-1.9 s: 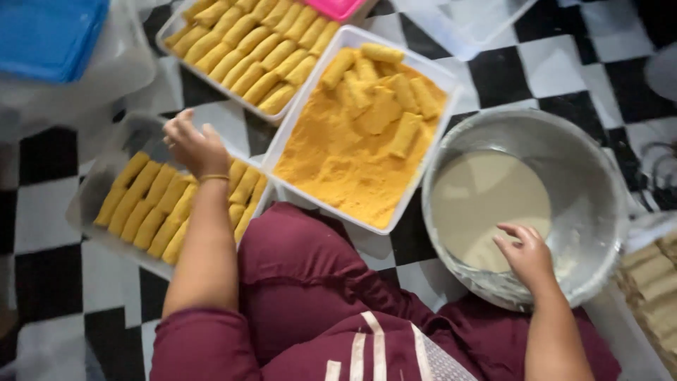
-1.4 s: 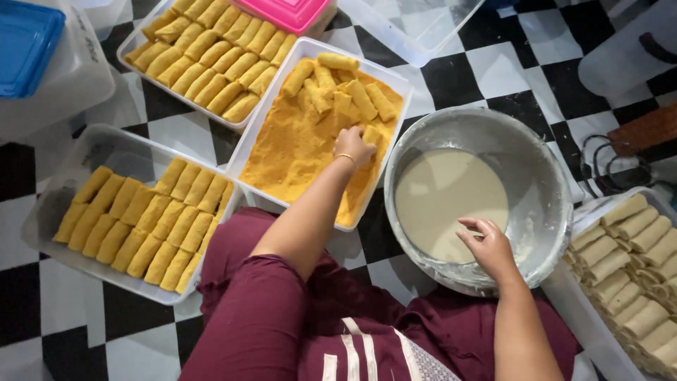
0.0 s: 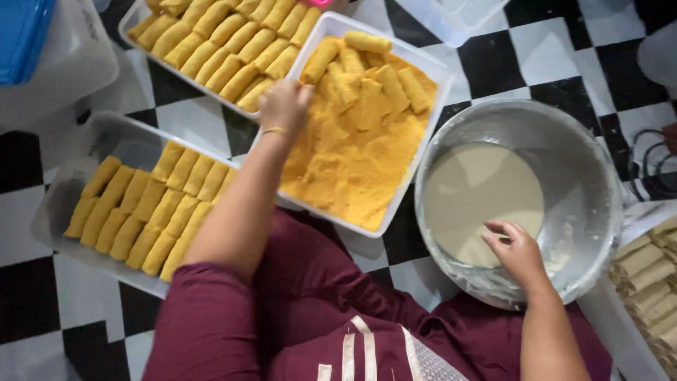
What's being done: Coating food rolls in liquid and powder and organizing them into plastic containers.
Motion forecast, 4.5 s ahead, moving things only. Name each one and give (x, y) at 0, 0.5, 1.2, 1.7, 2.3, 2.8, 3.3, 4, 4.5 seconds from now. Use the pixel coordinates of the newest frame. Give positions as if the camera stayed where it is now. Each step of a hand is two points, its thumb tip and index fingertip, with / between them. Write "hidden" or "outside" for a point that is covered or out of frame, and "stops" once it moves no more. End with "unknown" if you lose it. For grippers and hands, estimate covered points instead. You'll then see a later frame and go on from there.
breaded yellow roll: (342, 85) (338, 65) (324, 114) (329, 126) (289, 100) (137, 151) (149, 159) stops
breaded yellow roll: hidden hidden (347, 133) (347, 133) (347, 133) (347, 133) (347, 133) (331, 120) (126, 145)
left hand: (305, 87)/(297, 91) (339, 73)/(319, 77) (334, 111)/(326, 111) (342, 140)/(332, 121) (287, 112)/(273, 85) (135, 137)/(125, 128) (159, 121)/(153, 109) (330, 129)/(326, 116) (124, 154)/(116, 140)
right hand: (486, 238)/(488, 226) (477, 236)/(478, 222) (473, 240)/(474, 227) (474, 242)/(474, 229) (482, 245)/(484, 236) (490, 250)/(492, 241) (488, 247)/(490, 237) (487, 245)/(488, 235) (498, 252)/(501, 244)

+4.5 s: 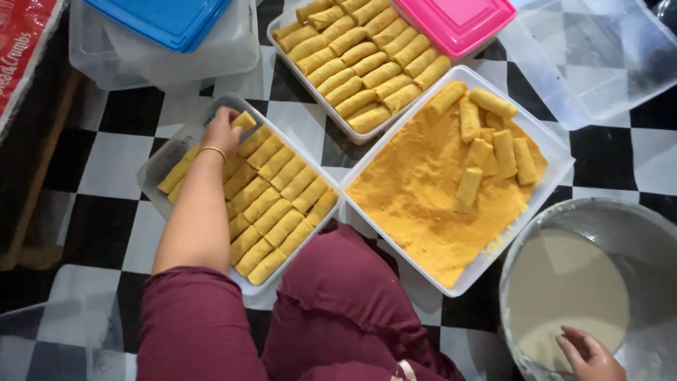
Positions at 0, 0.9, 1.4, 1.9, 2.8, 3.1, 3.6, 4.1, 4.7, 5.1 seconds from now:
breaded yellow roll: (469, 188) (469, 188) (430, 152) (231, 108) (235, 122) stops
breaded yellow roll: (446, 97) (446, 97) (446, 97) (446, 97) (446, 97) (446, 97) (446, 97) (446, 97) (411, 160) (443, 181)
breaded yellow roll: (493, 103) (493, 103) (493, 103) (493, 103) (506, 93) (504, 99) (466, 192) stops
breaded yellow roll: (469, 119) (469, 119) (469, 119) (469, 119) (469, 119) (469, 119) (469, 119) (448, 190) (465, 175) (465, 175)
left hand: (238, 130)/(235, 116) (453, 175)/(434, 160) (429, 160)/(428, 137) (228, 119)/(225, 102) (490, 96)/(479, 85) (493, 87)/(468, 89) (497, 114)/(477, 114) (456, 178)/(439, 180) (403, 170)/(399, 154) (453, 203)/(437, 184)
right hand: (560, 341)/(564, 333) (559, 332)/(562, 320) (560, 330)/(562, 319) (565, 341)/(569, 331) (567, 328)/(568, 318) (569, 329)/(569, 316) (565, 325)/(562, 312) (562, 328)/(562, 315) (553, 326)/(556, 313) (552, 328)/(553, 315)

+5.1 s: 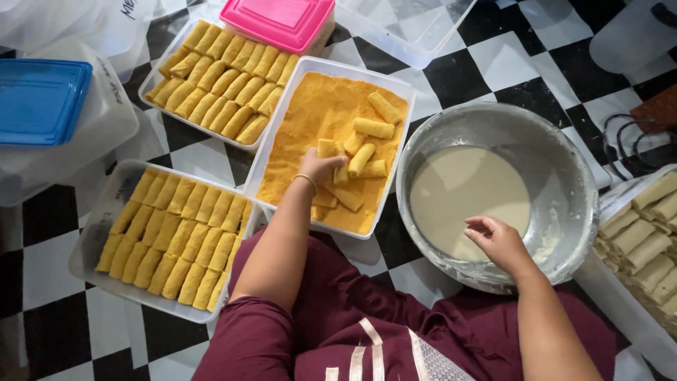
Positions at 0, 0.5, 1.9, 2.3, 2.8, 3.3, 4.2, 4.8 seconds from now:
breaded yellow roll: (327, 151) (324, 167) (205, 266) (208, 273) (212, 283) stops
breaded yellow roll: (323, 198) (323, 198) (323, 198) (323, 198) (323, 192) (326, 172) (204, 171) (182, 253)
breaded yellow roll: (346, 196) (346, 196) (346, 196) (346, 196) (346, 196) (346, 191) (220, 169) (172, 279)
left hand: (349, 167)/(334, 158) (331, 168)/(329, 156) (206, 276)/(202, 263) (226, 225)/(218, 216) (322, 201)/(313, 186) (344, 179)/(320, 169) (227, 164)/(213, 153) (191, 266)/(190, 251)

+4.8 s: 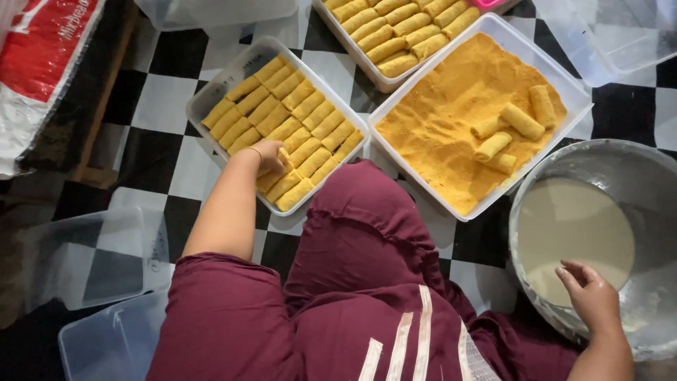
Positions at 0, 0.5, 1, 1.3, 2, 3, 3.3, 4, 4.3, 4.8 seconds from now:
breaded yellow roll: (282, 159) (283, 194) stops
breaded yellow roll: (271, 178) (272, 157) (274, 184) stops
breaded yellow roll: (492, 146) (492, 146) (492, 146) (492, 146) (454, 157) (467, 167) (487, 147) (266, 137) (260, 149) (262, 176)
breaded yellow roll: (489, 127) (489, 127) (489, 127) (489, 127) (489, 127) (470, 174) (462, 144) (261, 150) (253, 159) (253, 149)
left hand: (280, 175)/(283, 161) (268, 161)/(270, 159) (272, 159)/(277, 146) (449, 131)/(446, 113) (447, 170)/(441, 156) (461, 183)/(468, 165) (477, 152)/(478, 137) (265, 151)/(262, 137) (254, 164)/(253, 150) (249, 156)/(248, 134)

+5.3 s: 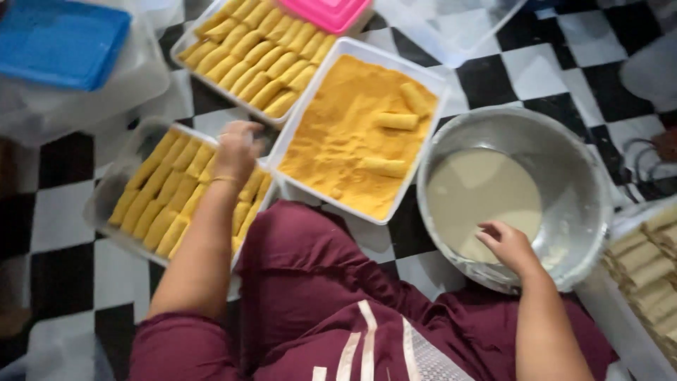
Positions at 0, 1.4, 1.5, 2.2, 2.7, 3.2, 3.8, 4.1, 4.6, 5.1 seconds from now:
breaded yellow roll: (397, 122) (386, 146) (391, 148) (373, 155) (238, 145) (145, 220) (151, 231) stops
breaded yellow roll: (415, 99) (379, 152) (381, 153) (367, 166) (222, 154) (139, 229) (123, 208) (140, 221) stops
breaded yellow roll: (383, 167) (383, 167) (383, 167) (383, 167) (383, 167) (383, 167) (383, 167) (383, 167) (383, 167) (354, 166)
left hand: (256, 145)/(257, 131) (383, 152)/(378, 139) (384, 156)/(380, 138) (379, 171)/(376, 146) (240, 165)/(230, 144) (148, 226)/(142, 209) (125, 208)/(119, 199) (130, 217)/(123, 210) (336, 153)/(344, 148) (352, 179)/(356, 159)
right hand: (480, 237)/(482, 227) (468, 245)/(468, 233) (469, 245)/(469, 233) (467, 247)/(468, 235) (481, 247)/(482, 238) (486, 255)/(491, 246) (487, 256)/(494, 246) (487, 256)/(494, 247) (480, 243)/(482, 231) (477, 244)/(477, 230)

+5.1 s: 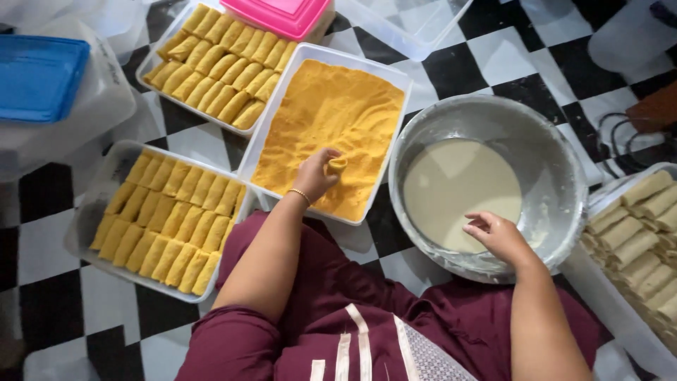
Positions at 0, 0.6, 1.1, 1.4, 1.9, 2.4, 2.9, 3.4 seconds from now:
breaded yellow roll: (336, 165) (299, 143) (108, 203) (91, 225) (98, 229) (104, 234) stops
left hand: (337, 178)/(339, 158) (308, 148)/(296, 129) (115, 217)/(108, 196) (78, 223)/(86, 223) (113, 230)/(102, 216) (191, 261)/(176, 262) (193, 256)/(163, 253) (168, 236)/(132, 237)
right hand: (467, 232)/(467, 218) (467, 235)/(468, 224) (484, 239)/(490, 231) (485, 241)/(488, 232) (482, 237)/(488, 228) (478, 229)/(482, 222) stops

